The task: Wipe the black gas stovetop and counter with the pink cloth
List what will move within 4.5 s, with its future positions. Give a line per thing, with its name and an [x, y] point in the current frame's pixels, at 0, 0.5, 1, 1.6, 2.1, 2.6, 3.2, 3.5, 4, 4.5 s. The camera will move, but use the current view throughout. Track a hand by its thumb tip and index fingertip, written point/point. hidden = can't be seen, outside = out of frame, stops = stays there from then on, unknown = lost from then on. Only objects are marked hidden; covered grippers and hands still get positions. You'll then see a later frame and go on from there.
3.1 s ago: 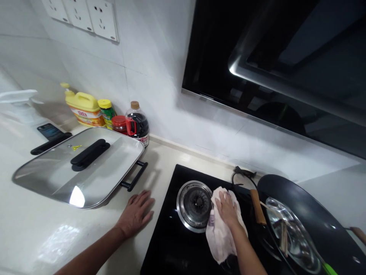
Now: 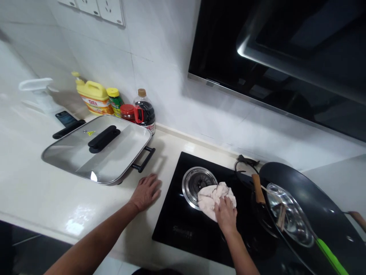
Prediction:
pink cloth: [216, 200] [177, 218] [169, 200] [218, 210] [187, 223] [199, 222] [249, 260] [259, 262] [262, 239] [255, 231]
left hand: [158, 190]/[161, 182] [159, 190]/[161, 182] [157, 190]/[160, 182] [158, 188]/[160, 181] [159, 187]/[160, 180] [158, 187]/[159, 179] [161, 198]/[163, 187] [163, 219]/[166, 205] stops
right hand: [218, 205]/[218, 199] [178, 220]/[182, 208] [171, 202]/[174, 193] [216, 203]/[223, 196] [186, 239]/[188, 219] [195, 238]/[200, 221] [252, 268]/[251, 254] [264, 266]/[261, 250] [257, 228]/[252, 216] [248, 234]/[241, 229]

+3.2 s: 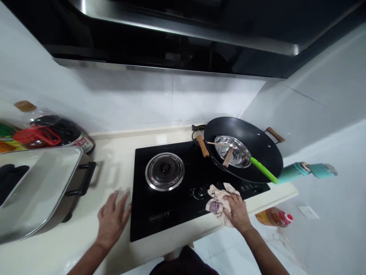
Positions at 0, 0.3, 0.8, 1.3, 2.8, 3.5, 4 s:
pink cloth: [222, 202] [229, 199] [225, 183] [217, 181] [226, 213] [204, 218] [183, 230]
left hand: [127, 207]/[127, 196] [137, 223]/[137, 209] [138, 222]/[137, 209] [137, 222]/[136, 209] [139, 221]/[136, 208] [141, 222]/[138, 209] [162, 230]/[158, 215]
right hand: [225, 207]/[222, 198] [232, 200]/[228, 191] [219, 177]/[216, 171] [213, 186]/[208, 186] [225, 209]/[226, 196] [191, 220]/[193, 210] [199, 221]/[193, 213]

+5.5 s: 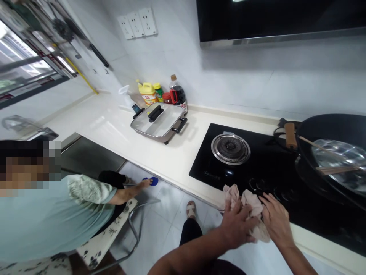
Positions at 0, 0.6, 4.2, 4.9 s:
pink cloth: [245, 212] [169, 175] [149, 158] [168, 166]
left hand: [256, 244]/[258, 223] [173, 177]/[172, 166] [154, 156]/[153, 148] [174, 164]/[176, 156]
right hand: [263, 208]/[258, 198] [252, 209]/[253, 199] unknown

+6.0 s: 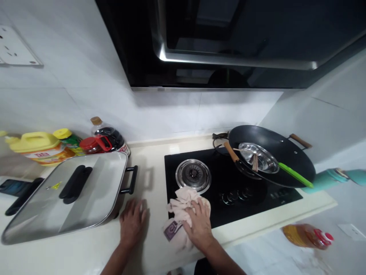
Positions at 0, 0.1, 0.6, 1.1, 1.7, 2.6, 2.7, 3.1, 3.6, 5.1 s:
pink cloth: [186, 216] [196, 214] [213, 184] [209, 166] [192, 156] [172, 200] [170, 189] [180, 162] [182, 161] [209, 200]
left hand: [143, 211]/[142, 202] [144, 210]/[143, 201] [144, 210]/[142, 202] [143, 212]/[142, 204] [144, 214]/[142, 205] [152, 211]/[150, 202] [158, 210]/[157, 201] [162, 209]/[160, 201] stops
right hand: [184, 221]/[185, 209] [195, 216]/[196, 207] [211, 181]/[216, 176] [204, 162]/[205, 158] [186, 152]/[187, 150] [167, 198]/[165, 190] [165, 185]/[164, 176] [177, 158]/[178, 154] [179, 168]/[180, 160] [210, 211]/[201, 191]

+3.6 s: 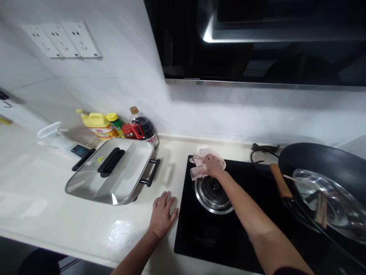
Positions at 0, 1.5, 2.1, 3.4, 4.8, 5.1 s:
pink cloth: [206, 165] [228, 223] [192, 197] [229, 211] [228, 208] [242, 215]
right hand: [201, 172]/[203, 163] [226, 237]/[220, 208] [187, 194]/[190, 181] [235, 212]/[237, 203] [225, 203]/[224, 192] [243, 202]/[244, 192]

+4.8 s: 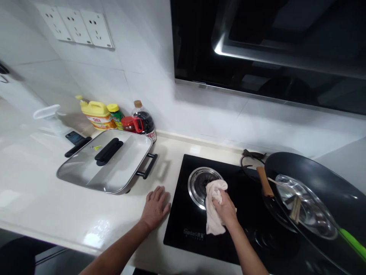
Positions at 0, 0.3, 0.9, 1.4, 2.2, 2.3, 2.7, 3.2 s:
pink cloth: [217, 205] [229, 212] [215, 188] [223, 199] [211, 221] [206, 222] [225, 224] [227, 180]
right hand: [215, 200]/[215, 190] [232, 199]/[233, 191] [206, 187]/[200, 181] [222, 204]/[216, 197] [206, 212]/[207, 203] [200, 216]/[199, 206] [222, 208]/[220, 200] [219, 175]/[215, 173]

